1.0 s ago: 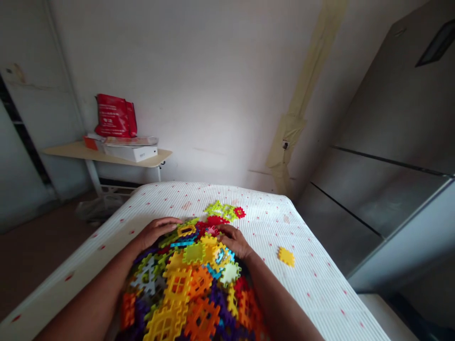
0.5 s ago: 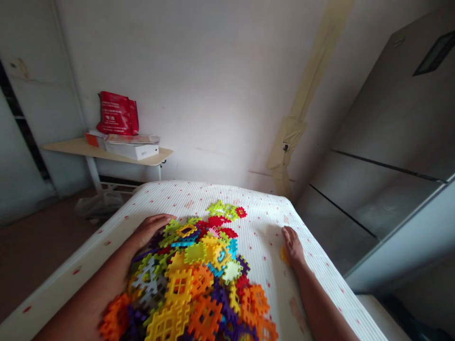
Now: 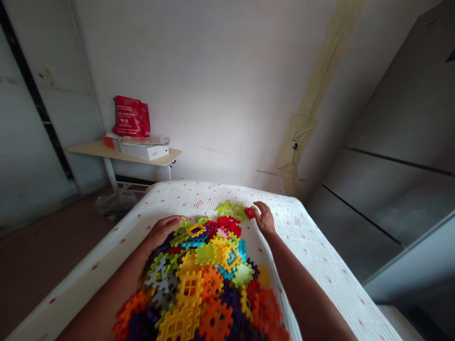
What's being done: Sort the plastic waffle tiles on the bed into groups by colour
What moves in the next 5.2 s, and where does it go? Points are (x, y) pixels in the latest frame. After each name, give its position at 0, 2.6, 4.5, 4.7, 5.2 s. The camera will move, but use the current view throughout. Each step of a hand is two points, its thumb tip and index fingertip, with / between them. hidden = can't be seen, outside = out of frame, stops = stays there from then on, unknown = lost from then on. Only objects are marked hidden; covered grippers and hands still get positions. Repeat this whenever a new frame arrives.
pile of multicoloured waffle tiles: (199, 282) hidden (184, 317) (179, 309) (178, 316)
yellow waffle tile: (264, 277) (264, 277) (262, 269) (252, 267) (253, 276)
left hand: (184, 220)/(185, 222) (136, 214)/(144, 212) outside/(105, 324) outside/(112, 319) outside/(106, 316)

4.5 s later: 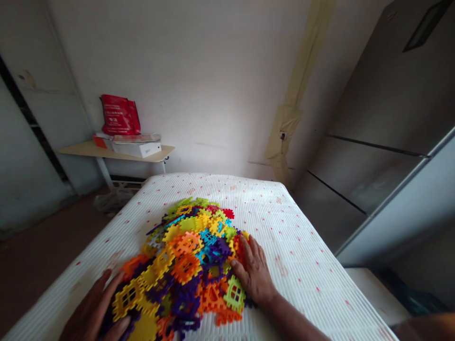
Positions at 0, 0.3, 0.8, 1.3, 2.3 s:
pile of multicoloured waffle tiles: (181, 270) (178, 266) (176, 269) (180, 250) (179, 254)
yellow waffle tile: (245, 236) (236, 235) (235, 240) (233, 243) (229, 249)
right hand: (235, 263)/(242, 238) (220, 264)/(229, 239) (220, 266)/(226, 241) (227, 218)/(229, 211) (227, 225)/(221, 218)

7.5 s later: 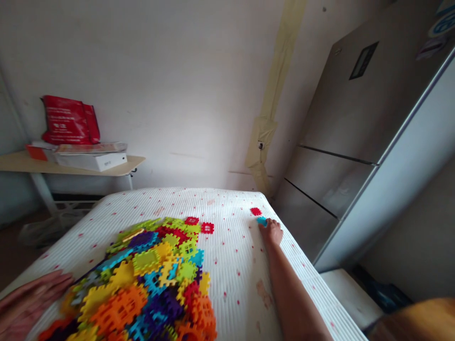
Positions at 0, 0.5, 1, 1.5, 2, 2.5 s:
right hand: (262, 225)/(266, 222) (261, 223)/(264, 219) (204, 243)/(201, 240) (206, 234)/(199, 232) (195, 234)/(190, 223) (202, 238)/(203, 224)

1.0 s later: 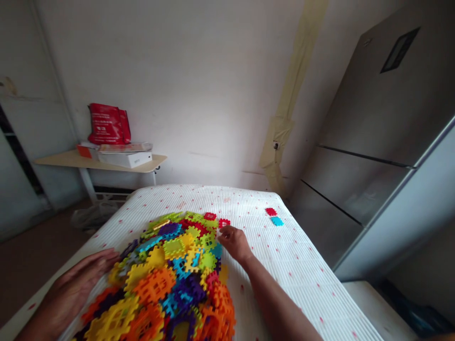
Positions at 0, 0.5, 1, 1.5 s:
right hand: (223, 237)/(220, 234) (223, 229)/(217, 227) (213, 229)/(209, 218) (219, 233)/(220, 220)

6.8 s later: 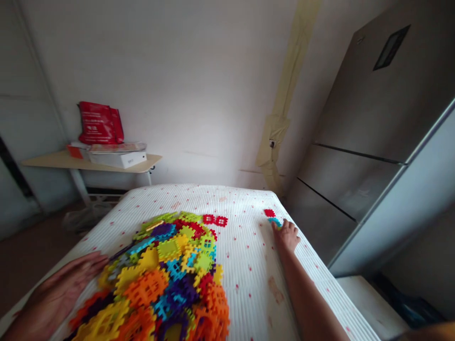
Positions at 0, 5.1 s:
lime green waffle tile: (203, 263) (280, 231)
right hand: (277, 222)/(284, 221) (278, 233)/(283, 228)

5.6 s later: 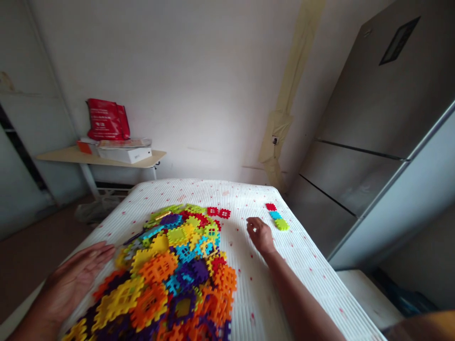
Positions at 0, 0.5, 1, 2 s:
right hand: (251, 225)/(246, 222) (168, 250)/(173, 236) (205, 230)/(211, 236) (217, 216)/(212, 209)

